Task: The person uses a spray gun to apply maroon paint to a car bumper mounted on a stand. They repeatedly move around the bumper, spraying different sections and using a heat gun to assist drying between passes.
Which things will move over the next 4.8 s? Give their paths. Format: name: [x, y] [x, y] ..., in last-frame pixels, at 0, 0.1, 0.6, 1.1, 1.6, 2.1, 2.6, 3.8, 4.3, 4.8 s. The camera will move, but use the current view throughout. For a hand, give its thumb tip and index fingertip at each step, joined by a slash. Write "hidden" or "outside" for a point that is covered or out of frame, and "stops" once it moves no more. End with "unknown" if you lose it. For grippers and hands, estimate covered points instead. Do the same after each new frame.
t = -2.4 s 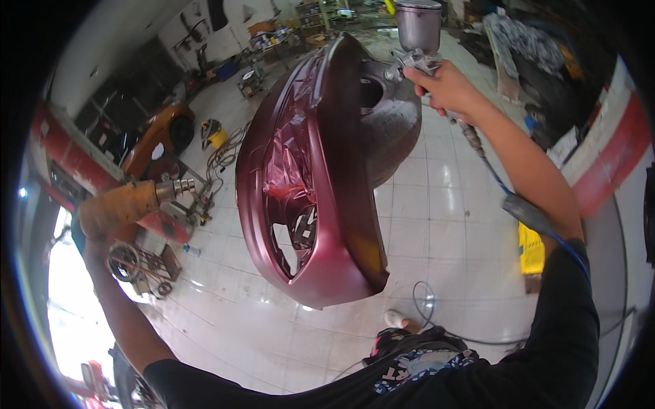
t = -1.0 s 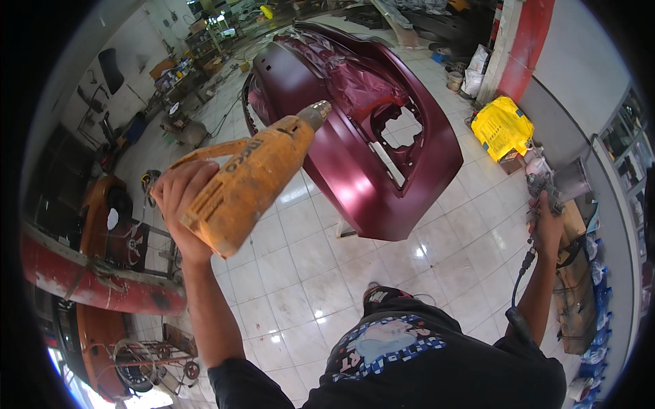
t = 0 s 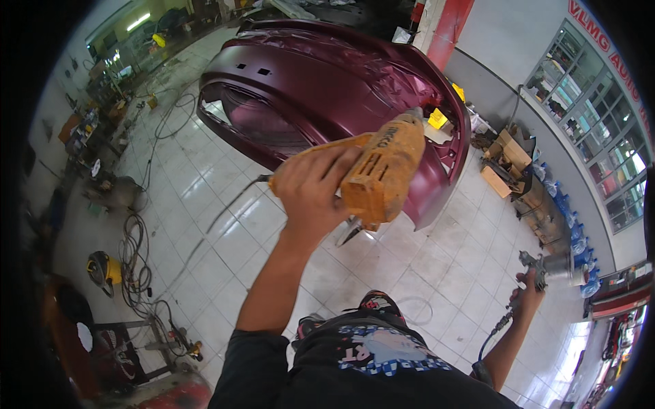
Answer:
orange heat gun: [381, 169] [378, 164] [241, 159] [179, 139] [159, 96] [157, 98] [166, 98] [178, 108] [172, 96] [168, 56]
metal spray gun with paint cup: [542, 268] [540, 278] [526, 241] [496, 196] [447, 143] [352, 125] [202, 95] [203, 17] [202, 8] [202, 52]
left hand: [364, 182]/[355, 151] [359, 179]/[350, 148] [241, 179]/[221, 163] [178, 156]/[167, 149] [159, 109]/[150, 106] [155, 106]/[152, 106] [164, 103]/[164, 105] [174, 110]/[173, 115] [166, 99]/[168, 101] [156, 66]/[166, 64]
right hand: [533, 268]/[527, 273] [528, 279]/[522, 282] [513, 241]/[504, 249] [475, 187]/[474, 193] [425, 131]/[422, 146] [341, 117]/[352, 136] [207, 97]/[219, 115] [211, 21]/[216, 31] [205, 12]/[210, 19] [207, 53]/[215, 63]

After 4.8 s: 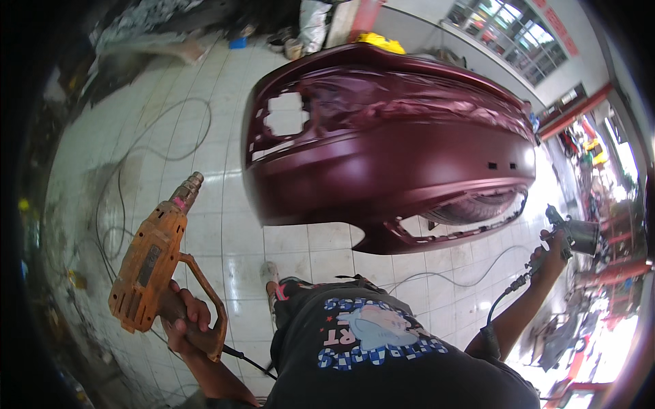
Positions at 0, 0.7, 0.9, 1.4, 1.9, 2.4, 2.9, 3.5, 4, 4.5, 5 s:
orange heat gun: [154, 264] [429, 162] [437, 146] [492, 199] [540, 212] [549, 194] [552, 191] [546, 185] [543, 181] [541, 179] [536, 195]
metal spray gun with paint cup: [568, 235] [556, 284] [561, 282] [551, 280] [546, 279] [542, 289] [538, 299] [538, 292] [540, 288] [542, 284] [545, 275]
left hand: [180, 321]/[174, 283] [442, 215]/[431, 184] [446, 196]/[434, 165] [486, 240]/[476, 213] [529, 246]/[524, 223] [539, 223]/[537, 204] [544, 217]/[542, 201] [538, 210]/[536, 195] [535, 207]/[533, 191] [533, 207]/[530, 190] [533, 225]/[520, 205]
right hand: [560, 230]/[554, 231] [551, 280]/[545, 282] [555, 278]/[549, 280] [547, 277]/[542, 278] [542, 277]/[537, 277] [539, 285]/[534, 286] [536, 295]/[531, 296] [536, 288]/[530, 290] [537, 285]/[531, 286] [539, 280]/[533, 281] [541, 272]/[536, 273]

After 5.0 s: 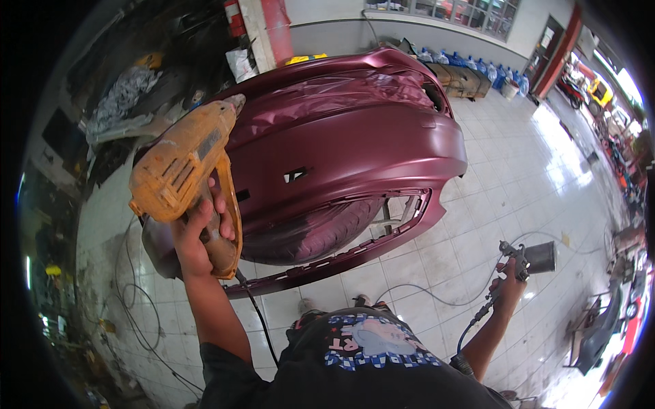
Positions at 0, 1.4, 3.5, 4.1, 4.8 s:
orange heat gun: [186, 161] [102, 238] [100, 306] [138, 309] [148, 314]
metal spray gun with paint cup: [524, 260] [481, 272] hidden [275, 42] [251, 26]
left hand: [205, 202]/[209, 181] [111, 260]/[118, 243] [115, 331]/[117, 300] [160, 348]/[156, 314] [165, 358]/[162, 325]
right hand: [514, 258]/[508, 260] [465, 272]/[464, 272] unknown

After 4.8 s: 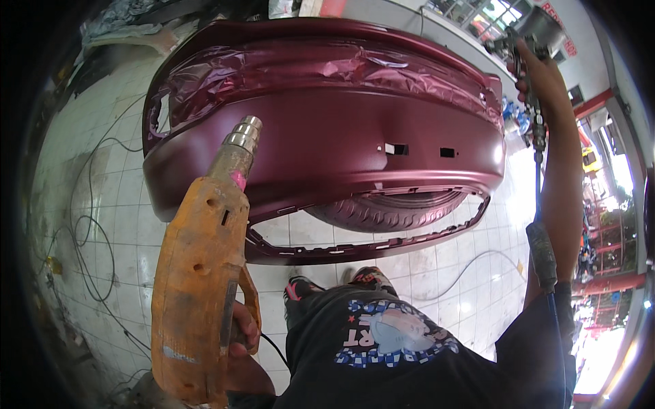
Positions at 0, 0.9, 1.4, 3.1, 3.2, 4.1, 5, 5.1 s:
orange heat gun: [203, 276] [233, 278] [233, 273] [414, 289] [415, 284] [379, 369] [471, 346] [475, 344]
metal spray gun with paint cup: [524, 46] [477, 27] outside [567, 181] [566, 185] [501, 286] [500, 310] [502, 308]
left hand: [245, 356]/[237, 297] [261, 350]/[248, 293] [265, 338]/[256, 294] [442, 337]/[418, 301] [442, 338]/[419, 301] [386, 406]/[372, 370] [470, 378]/[463, 351] [475, 375]/[467, 349]
right hand: [513, 39]/[514, 54] outside/[458, 4] outside/[465, 19] [558, 182]/[557, 181] [556, 189]/[555, 187] [479, 309]/[490, 287] [487, 334]/[495, 314] [490, 331]/[497, 312]

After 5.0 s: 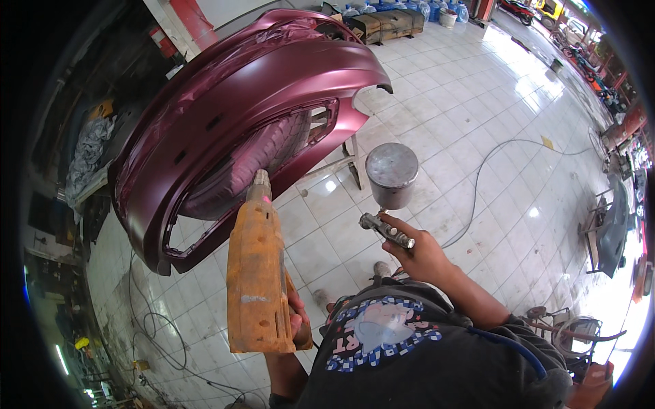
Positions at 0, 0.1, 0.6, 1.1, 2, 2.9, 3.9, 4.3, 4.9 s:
orange heat gun: [259, 271] [273, 268] [296, 265] [298, 260] [318, 255] [336, 265] [251, 331] [248, 339] [246, 341]
metal spray gun with paint cup: [389, 204] [397, 200] [413, 190] [409, 199] [416, 213] [417, 204] [337, 291] [343, 267] [328, 247]
left hand: [296, 316]/[277, 280] [313, 313]/[289, 278] [335, 311]/[308, 278] [305, 303]/[307, 286] [327, 303]/[321, 273] [352, 315]/[333, 285] [259, 374]/[252, 337] [254, 379]/[247, 345] [260, 385]/[250, 355]
right hand: [386, 246]/[383, 214] [395, 240]/[392, 210] [406, 226]/[404, 203] [398, 232]/[398, 214] [404, 243]/[406, 232] [410, 235]/[410, 218] [328, 311]/[337, 305] [336, 288]/[344, 285] [315, 269]/[324, 252]

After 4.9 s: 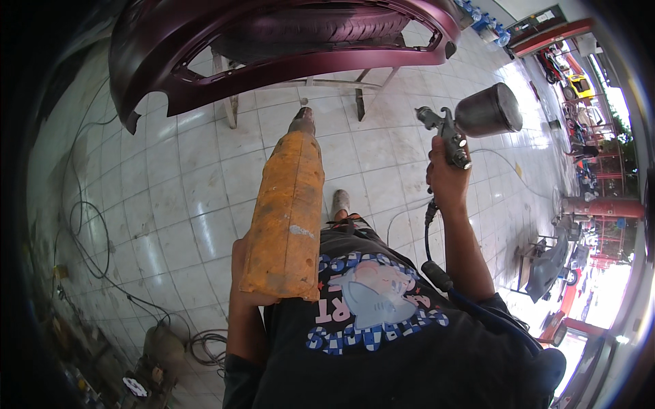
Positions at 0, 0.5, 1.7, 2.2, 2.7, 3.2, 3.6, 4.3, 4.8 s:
orange heat gun: [287, 212] [207, 240] [168, 252] [227, 199] [297, 173] [287, 161] [240, 166] [274, 164] [249, 200]
metal spray gun with paint cup: [458, 125] [313, 132] [274, 88] [467, 112] [504, 106] [491, 97] [420, 77] [517, 90] [475, 59]
left hand: [297, 286]/[280, 236] [237, 282]/[222, 259] [204, 285]/[193, 268] [253, 256]/[239, 221] [324, 239]/[299, 199] [313, 236]/[292, 190] [272, 236]/[248, 193] [308, 237]/[279, 195] [284, 254]/[264, 224]
right hand: [433, 139]/[439, 129] [293, 171]/[300, 144] [253, 126]/[261, 103] [448, 122]/[448, 130] [491, 107]/[488, 115] [481, 98]/[473, 105] [418, 95]/[407, 102] [496, 76]/[489, 82] [463, 60]/[454, 73]

